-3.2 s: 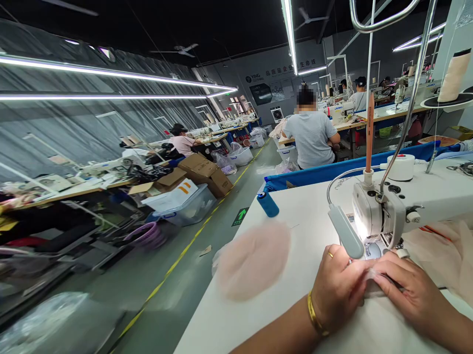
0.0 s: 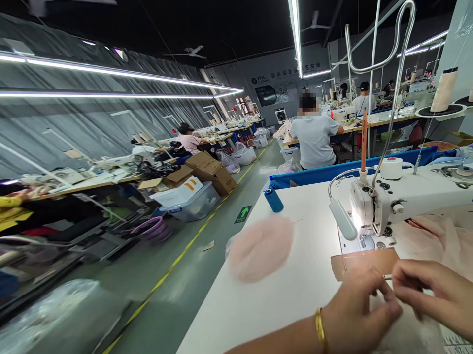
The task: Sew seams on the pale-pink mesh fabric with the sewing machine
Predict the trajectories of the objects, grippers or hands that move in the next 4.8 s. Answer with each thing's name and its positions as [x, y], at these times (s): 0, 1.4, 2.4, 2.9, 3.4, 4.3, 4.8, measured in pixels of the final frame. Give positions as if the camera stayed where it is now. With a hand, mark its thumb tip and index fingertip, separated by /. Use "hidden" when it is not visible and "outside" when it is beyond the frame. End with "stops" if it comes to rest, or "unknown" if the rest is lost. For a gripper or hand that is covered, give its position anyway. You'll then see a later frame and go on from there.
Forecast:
pale-pink mesh piece: [399, 315] [378, 282] [375, 249] [371, 265] [369, 262] [365, 261] [365, 257]
left hand: [398, 313]/[387, 312] [379, 281]/[365, 265] [365, 266]/[366, 258] [365, 275]/[368, 278] [362, 263]/[362, 267] [357, 255]/[358, 259] [362, 257]/[354, 244]

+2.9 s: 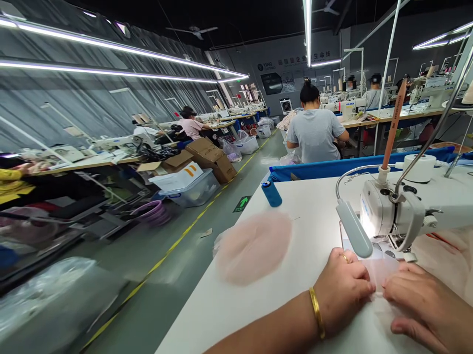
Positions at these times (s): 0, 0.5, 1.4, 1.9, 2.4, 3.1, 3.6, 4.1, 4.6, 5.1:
pale-pink mesh piece: [380, 279] [377, 275] [372, 273] [371, 268] [374, 271] [374, 271] [375, 273] [371, 266] [352, 274] outside
left hand: [372, 290]/[374, 294] [368, 275]/[367, 280] [363, 264]/[363, 269] [368, 267]/[359, 252] [378, 311]/[364, 290] [372, 294]/[368, 289] [367, 277]/[368, 281] unknown
right hand: [389, 320]/[386, 310] [387, 302]/[385, 291] [383, 286]/[376, 273] [387, 281]/[376, 261] [385, 288]/[369, 277] [391, 281]/[376, 277] [393, 276]/[375, 271] [387, 268]/[373, 255] [378, 289]/[362, 267] [303, 331]/[316, 324]

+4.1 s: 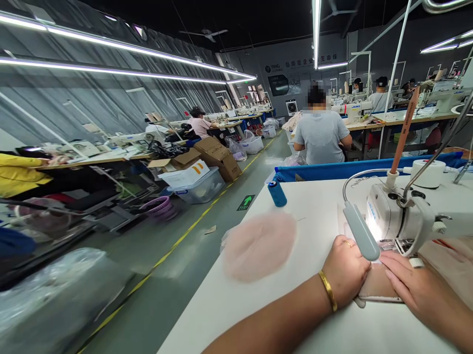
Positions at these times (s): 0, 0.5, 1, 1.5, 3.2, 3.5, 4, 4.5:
pale-pink mesh piece: [375, 269] [357, 275] outside [248, 255] [262, 246] stops
pale-pink mesh piece: hidden hidden hidden hidden [462, 284] [393, 315] [379, 286] [404, 343]
right hand: [392, 272]/[377, 259] [382, 293]/[367, 270] [309, 329]/[321, 324] [278, 217]/[282, 214] [457, 295]/[431, 279] outside [364, 322]/[362, 329] [420, 334]/[391, 290]

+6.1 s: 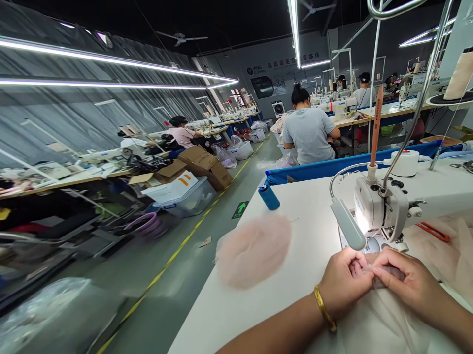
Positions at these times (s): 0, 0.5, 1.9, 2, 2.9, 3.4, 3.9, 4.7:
pale-pink mesh piece: [375, 305] [375, 306] [375, 305] [375, 305] [380, 299] [382, 289] [378, 282] [373, 255]
left hand: [377, 280]/[364, 273] [376, 279]/[362, 278] [372, 273]/[366, 277] [368, 272]/[365, 277] [371, 274]/[372, 276] [373, 272]/[371, 263] [384, 304]/[372, 268] [361, 263]/[368, 269]
right hand: [374, 268]/[379, 283] [374, 269]/[380, 284] [376, 267]/[383, 280] [376, 267]/[384, 279] [382, 263]/[368, 265] [385, 256]/[371, 253] [385, 264]/[373, 258] [388, 252]/[383, 262]

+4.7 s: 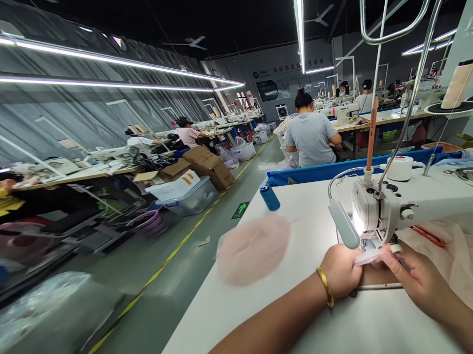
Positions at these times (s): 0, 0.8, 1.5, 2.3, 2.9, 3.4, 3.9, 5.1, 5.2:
pale-pink mesh piece: [370, 258] [373, 276] [367, 264] [372, 271] [371, 270] [367, 266] [366, 261] [368, 272] [369, 271]
left hand: [358, 265]/[364, 272] [368, 284]/[366, 289] [355, 265]/[364, 265] [359, 283]/[362, 288] [357, 280]/[361, 287] [355, 268]/[355, 276] [356, 257]/[355, 267] [375, 307]/[359, 289] [369, 295]/[360, 282]
right hand: [383, 254]/[379, 264] [384, 285]/[384, 293] [380, 264]/[369, 266] [386, 281]/[382, 290] [388, 272]/[382, 282] [384, 265]/[371, 265] [382, 260]/[367, 250] [383, 276]/[367, 276] [383, 275]/[369, 278]

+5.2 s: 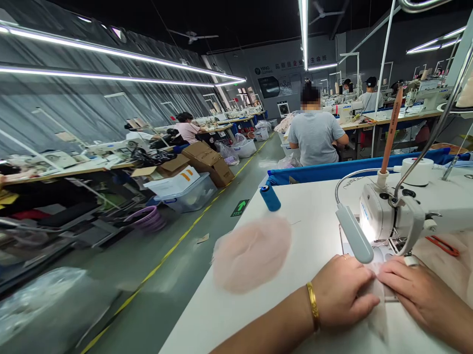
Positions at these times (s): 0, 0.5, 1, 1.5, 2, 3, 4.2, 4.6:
pale-pink mesh piece: [377, 280] [383, 282] [382, 281] [376, 277] [381, 262] [377, 273] [368, 253] hidden
left hand: [378, 307]/[368, 292] [375, 299]/[372, 290] [376, 296]/[375, 287] [367, 277]/[366, 276] [385, 296]/[375, 275] [367, 281]/[371, 287] [359, 257]/[365, 248] unknown
right hand: [392, 284]/[377, 287] [408, 279]/[393, 283] [400, 283]/[380, 281] [395, 289]/[377, 274] [392, 268]/[387, 279] [394, 288]/[377, 281] [392, 264]/[382, 261] outside

